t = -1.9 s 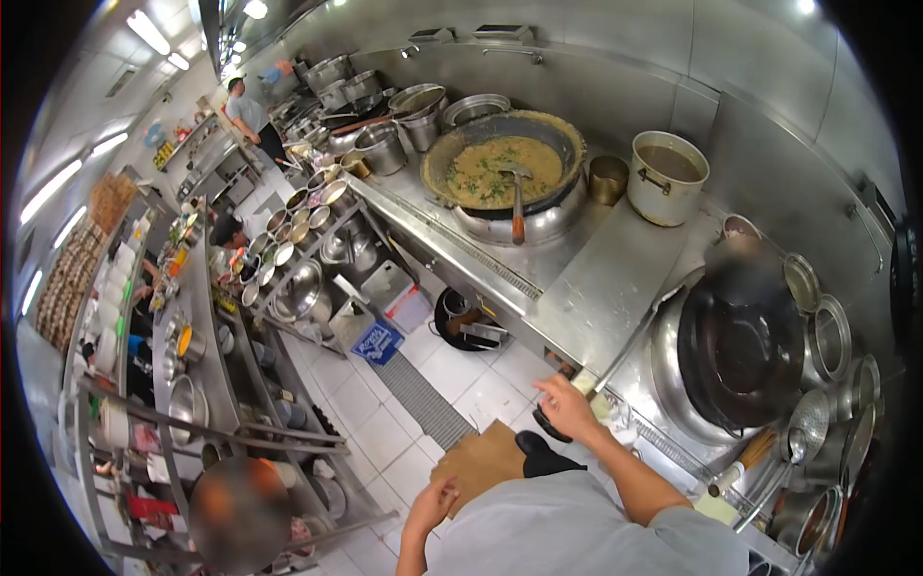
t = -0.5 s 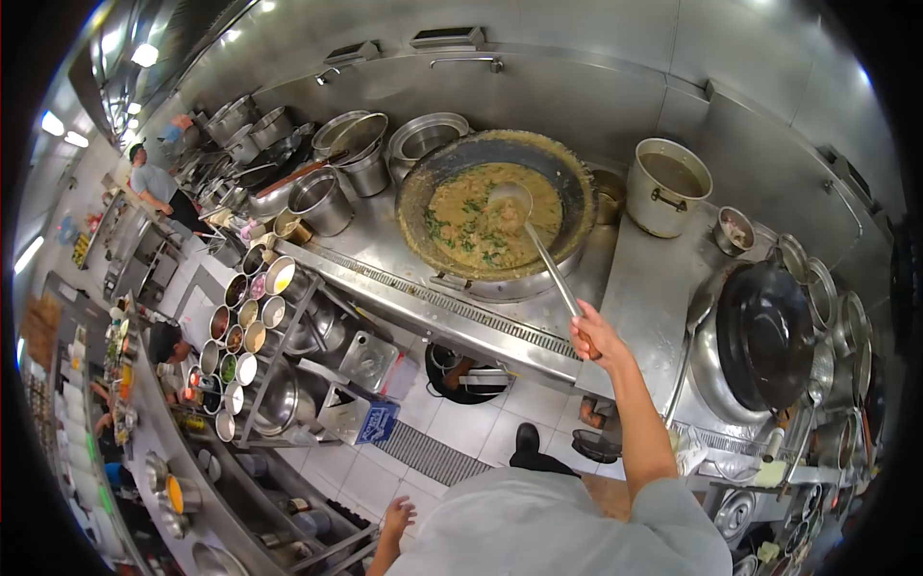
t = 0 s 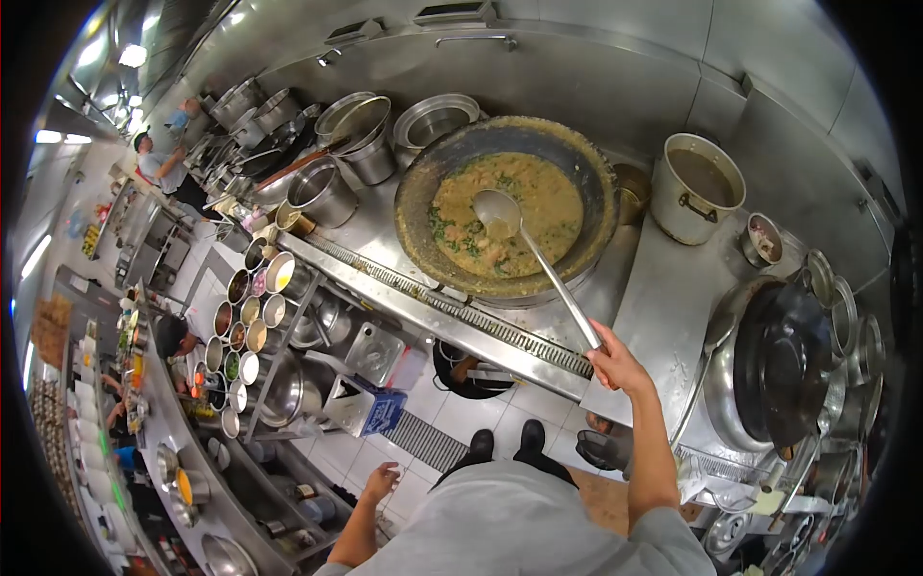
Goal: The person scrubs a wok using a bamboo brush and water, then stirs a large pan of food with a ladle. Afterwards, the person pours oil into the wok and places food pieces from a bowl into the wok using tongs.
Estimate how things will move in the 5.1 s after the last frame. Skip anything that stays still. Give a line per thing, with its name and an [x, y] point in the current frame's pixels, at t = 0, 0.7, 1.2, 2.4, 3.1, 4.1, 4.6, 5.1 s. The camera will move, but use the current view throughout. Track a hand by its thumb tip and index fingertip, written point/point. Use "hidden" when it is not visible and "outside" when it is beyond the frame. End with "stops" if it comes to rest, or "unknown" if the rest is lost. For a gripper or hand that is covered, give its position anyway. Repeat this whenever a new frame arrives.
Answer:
long steel ladle with wooden grip: [544, 262] [504, 297] [472, 324] [493, 281] [493, 274] [482, 291] [486, 274] [466, 278]
left hand: [397, 471]/[397, 462] [381, 456]/[386, 448] [381, 443]/[384, 438] [412, 442]/[415, 437] [396, 408]/[399, 404] [400, 417]/[404, 412] [401, 426]/[404, 422] [404, 423]/[407, 420]
right hand: [589, 353]/[590, 320] [526, 393]/[544, 361] [516, 415]/[531, 376] [541, 371]/[548, 334] [526, 381]/[546, 343] [525, 374]/[534, 343] [544, 374]/[550, 331] [509, 336]/[511, 318]

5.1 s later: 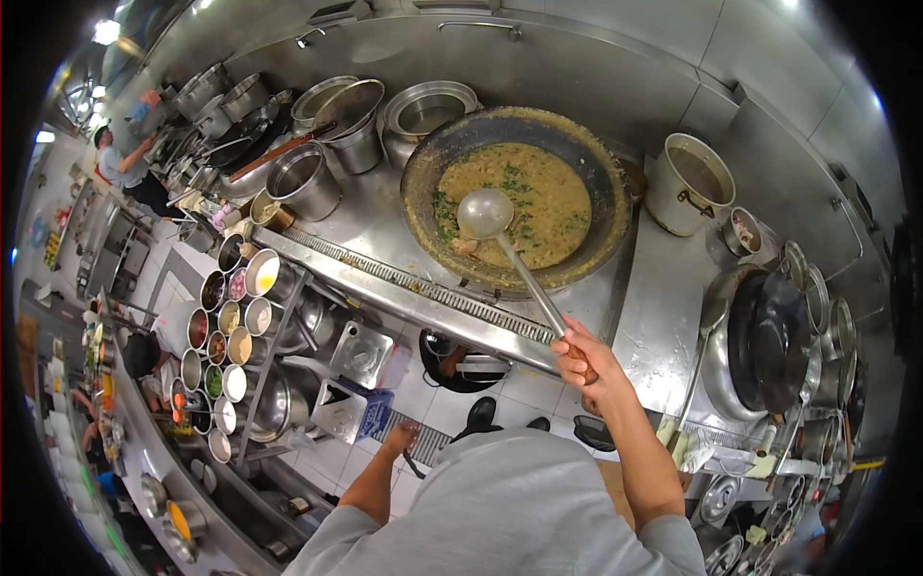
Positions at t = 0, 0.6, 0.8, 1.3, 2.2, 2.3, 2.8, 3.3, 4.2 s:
long steel ladle with wooden grip: [526, 275] [538, 280] [536, 274] [525, 266] [524, 279] [542, 290] [552, 294] [568, 291] [560, 299]
small piece of cooked meat: [464, 246] [464, 243] [464, 241] [464, 239] [471, 245] [481, 254] [498, 257] stops
left hand: [416, 427]/[417, 423] [412, 432]/[413, 426] [411, 427]/[412, 421] [410, 433]/[411, 426] [413, 408]/[416, 400] [409, 411]/[411, 404] [400, 427]/[402, 420] [396, 435]/[398, 428] [391, 440]/[393, 434]
right hand: [567, 331]/[559, 312] [599, 350]/[594, 312] [595, 340]/[591, 306] [587, 332]/[580, 295] [571, 353]/[571, 318] [587, 362]/[585, 331] [599, 375]/[601, 340] [628, 371]/[628, 328] [612, 379]/[609, 357]

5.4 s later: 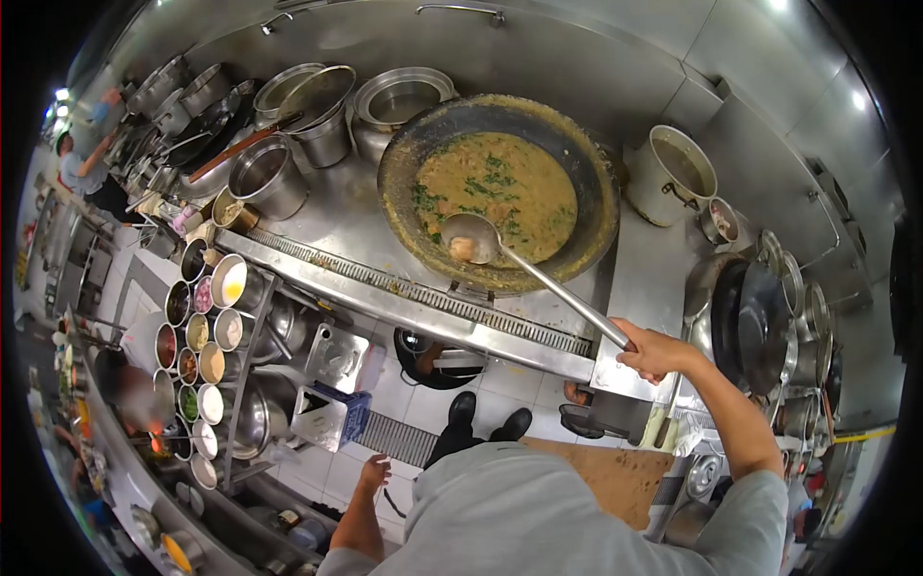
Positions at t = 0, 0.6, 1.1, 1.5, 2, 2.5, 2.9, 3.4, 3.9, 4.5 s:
long steel ladle with wooden grip: [542, 276] [534, 285] [539, 288] [513, 290] [499, 274] [512, 283] [527, 293] [545, 274] [801, 362] [802, 387]
small piece of cooked meat: [463, 248] [459, 248] [463, 253] [437, 238] [433, 230] [453, 245] [470, 252] [497, 202] [821, 292] [803, 365]
left hand: [388, 460]/[386, 450] [397, 462]/[395, 453] [395, 449]/[393, 440] [391, 455]/[387, 445] [389, 446]/[387, 436] [384, 438]/[383, 429] [373, 447]/[371, 438] [384, 443]/[384, 435] [485, 389]/[485, 385] [532, 443]/[525, 438]
right hand: [633, 361]/[618, 321] [607, 357]/[591, 341] [610, 368]/[597, 341] [571, 360]/[549, 351] [567, 367]/[560, 341] [575, 378]/[566, 355] [581, 387]/[571, 367] [601, 387]/[579, 366] [789, 431]/[789, 415] [786, 406]/[790, 407]

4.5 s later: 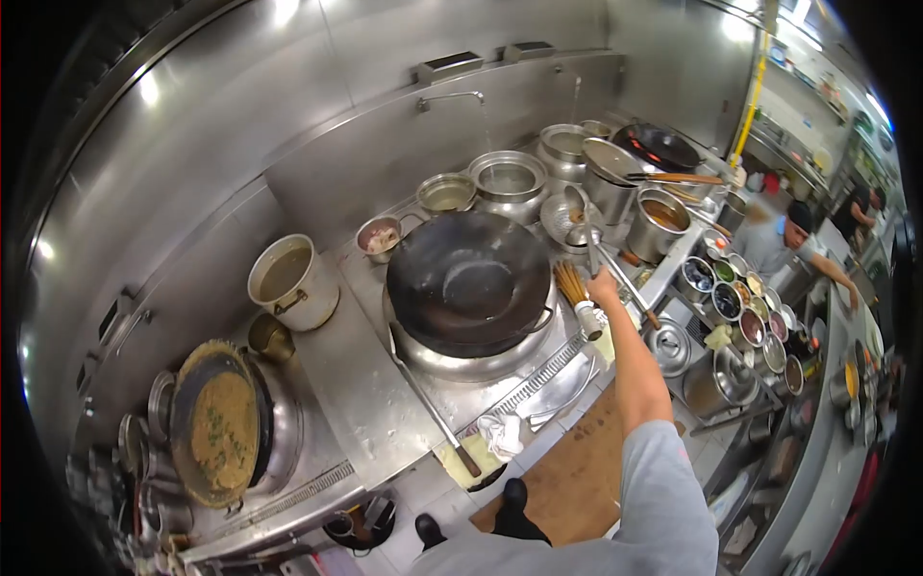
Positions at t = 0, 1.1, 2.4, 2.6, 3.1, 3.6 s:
long steel ladle with wooden grip: [588, 236] [248, 477] stops
left hand: [377, 555]/[377, 553] outside [679, 369]/[680, 357] [650, 345]/[648, 334] [598, 375]/[587, 378] [579, 359]/[571, 366]
right hand: [588, 278]/[598, 268] [322, 532]/[327, 533] [694, 388]/[697, 372] [687, 331]/[686, 316] [579, 203]/[575, 190] [518, 187]/[518, 188]

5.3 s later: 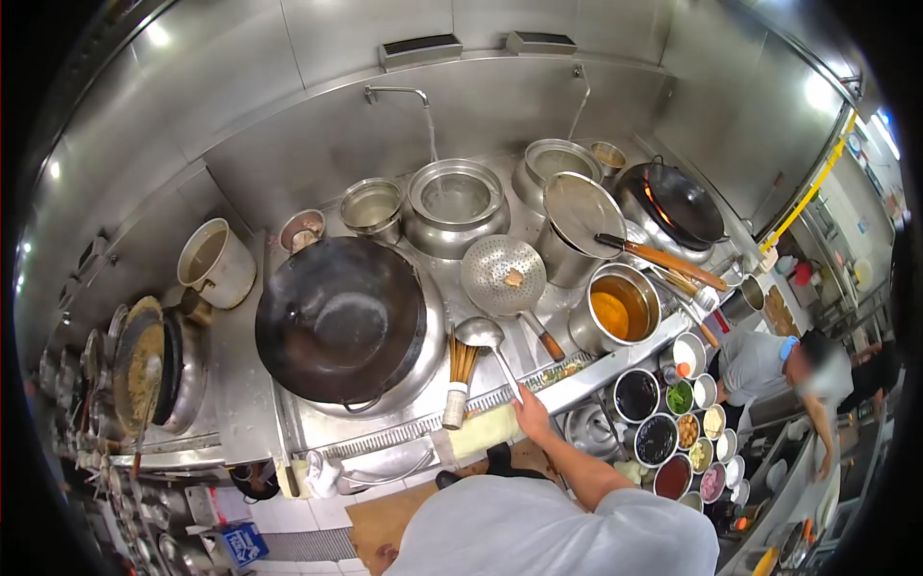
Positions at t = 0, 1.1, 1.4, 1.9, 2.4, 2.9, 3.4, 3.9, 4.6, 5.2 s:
small piece of cooked meat: [513, 278] [508, 282] [510, 286] [549, 284] [602, 330] hidden hidden hidden [500, 284] [500, 284]
right hand: [514, 395]/[518, 380] [514, 275]/[512, 270] [514, 276]/[515, 274] [559, 278]/[558, 271] [631, 319]/[629, 305] [737, 370]/[714, 388] [687, 331]/[675, 336] [567, 304]/[556, 300] [542, 375]/[540, 357] [494, 242]/[493, 227]

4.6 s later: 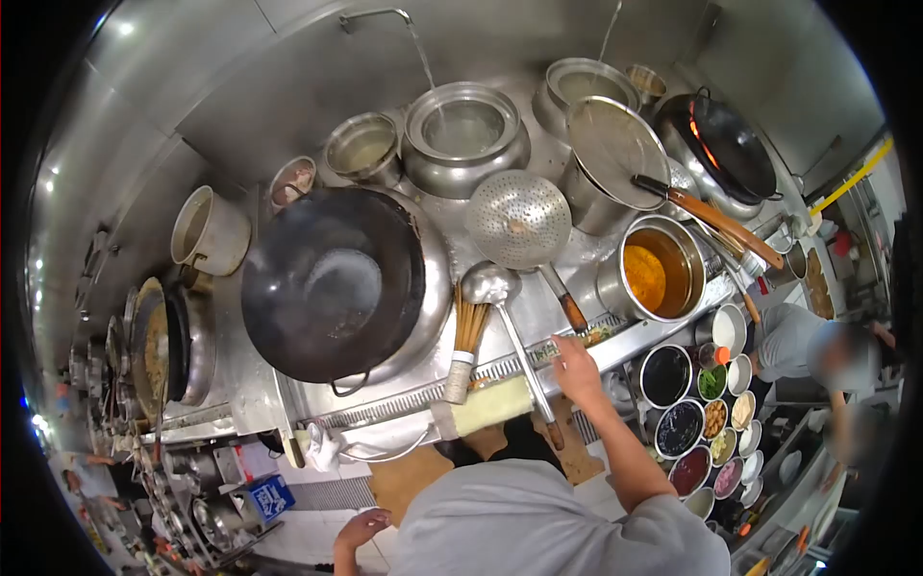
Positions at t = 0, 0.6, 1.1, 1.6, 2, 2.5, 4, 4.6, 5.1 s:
long steel ladle with wooden grip: [521, 353] [521, 353] [521, 353] [521, 353] [521, 353] [521, 353] [521, 353] [513, 291] [465, 127]
left hand: [388, 522]/[388, 512] [356, 516]/[371, 515] [386, 487]/[411, 479] [356, 534]/[381, 525] [366, 536]/[374, 531] [381, 518]/[378, 515] [364, 516]/[369, 502] [353, 529]/[371, 511] [322, 570]/[342, 555]
right hand: [556, 356]/[556, 333] [504, 184]/[502, 165] [463, 148]/[467, 148] [474, 325]/[459, 294] [488, 444]/[491, 427] [478, 416]/[480, 416] [547, 445]/[556, 430] [515, 365]/[517, 356] [468, 122]/[470, 128]

